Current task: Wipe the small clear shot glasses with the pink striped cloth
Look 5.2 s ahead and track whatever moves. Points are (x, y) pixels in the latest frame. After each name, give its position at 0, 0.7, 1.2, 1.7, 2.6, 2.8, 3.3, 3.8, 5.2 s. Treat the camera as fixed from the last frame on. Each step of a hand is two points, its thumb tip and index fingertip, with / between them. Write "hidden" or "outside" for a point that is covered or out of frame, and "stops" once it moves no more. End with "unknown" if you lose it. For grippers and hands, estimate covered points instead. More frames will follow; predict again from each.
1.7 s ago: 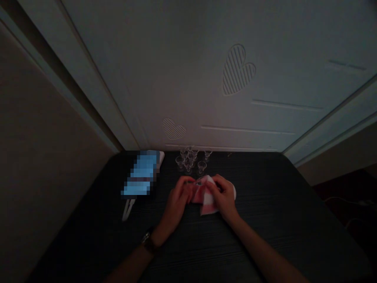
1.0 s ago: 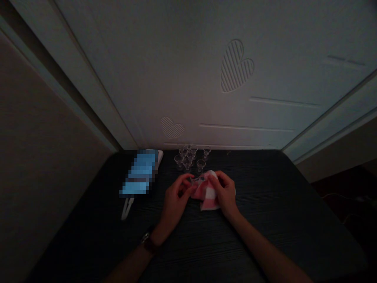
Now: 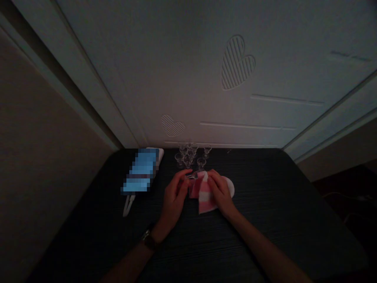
small clear shot glass: (193, 177) (194, 178) (196, 181) (193, 184) (192, 184) (192, 184) (192, 185) (193, 184) (187, 180)
pink and white striped cloth: (205, 192) (206, 192) (207, 192) (205, 193) (205, 194) (204, 194) (204, 195) (206, 194) (192, 195)
left hand: (188, 181)/(190, 172) (193, 183)/(193, 169) (192, 183)/(195, 190) (197, 187)/(196, 179) (196, 186)/(195, 181) (196, 187)/(195, 181) (196, 188)/(194, 182) (197, 187)/(195, 182) (181, 186)/(184, 190)
right hand: (209, 178)/(201, 178) (206, 180)/(204, 181) (205, 183)/(206, 183) (205, 183)/(204, 183) (203, 184)/(204, 185) (203, 185)/(204, 186) (203, 185)/(205, 187) (204, 185)/(205, 186) (195, 185)/(196, 180)

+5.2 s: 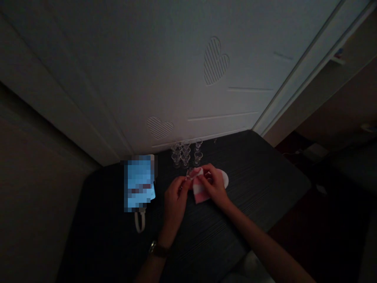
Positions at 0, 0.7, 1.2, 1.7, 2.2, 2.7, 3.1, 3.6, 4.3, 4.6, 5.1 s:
left hand: (189, 181)/(191, 184) (190, 179)/(191, 186) (192, 180)/(190, 189) (192, 181)/(189, 190) (193, 182)/(185, 174) (190, 183)/(191, 184) (194, 182)/(190, 177) (191, 181)/(189, 178) (192, 181)/(186, 172) (190, 180)/(188, 177) (192, 180)/(189, 174)
right hand: (200, 177)/(199, 172) (202, 175)/(196, 170) (202, 176)/(199, 172) (200, 180)/(197, 177) (198, 180)/(195, 178) (200, 180)/(197, 180) (200, 177)/(197, 177) (200, 178)/(196, 177) (204, 173)/(201, 174) stops

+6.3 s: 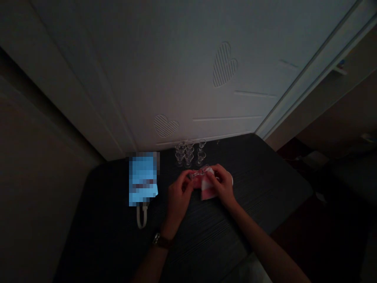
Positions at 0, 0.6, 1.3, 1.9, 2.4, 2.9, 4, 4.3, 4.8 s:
left hand: (195, 179)/(195, 174) (192, 177)/(194, 175) (196, 179)/(196, 184) (196, 179)/(191, 173) (194, 176)/(193, 176) (198, 179)/(193, 172) (195, 178)/(192, 170) (194, 178)/(193, 171) (192, 177)/(193, 174)

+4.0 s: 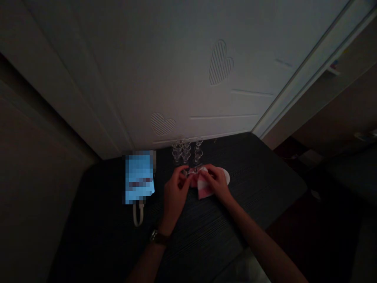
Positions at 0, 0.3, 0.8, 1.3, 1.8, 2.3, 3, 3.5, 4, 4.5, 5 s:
left hand: (192, 176)/(189, 168) (191, 176)/(190, 169) (189, 175)/(190, 172) (188, 174)/(190, 178) (194, 178)/(190, 167) (193, 178)/(194, 179) (194, 178)/(195, 173) (195, 179)/(196, 171) (189, 177)/(190, 166) (194, 178)/(195, 172) (194, 177)/(195, 182)

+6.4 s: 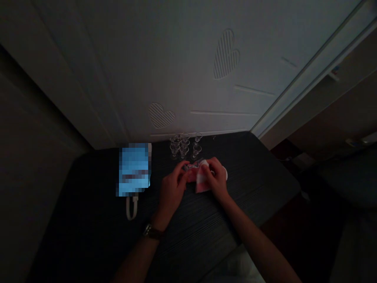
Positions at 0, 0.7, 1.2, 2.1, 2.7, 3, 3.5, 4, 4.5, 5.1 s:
left hand: (188, 173)/(191, 164) (193, 174)/(191, 166) (189, 173)/(186, 162) (184, 168)/(187, 172) (189, 173)/(191, 167) (191, 173)/(188, 162) (187, 172)/(190, 169) (188, 173)/(190, 167) (191, 175)/(192, 168) (193, 175)/(193, 168)

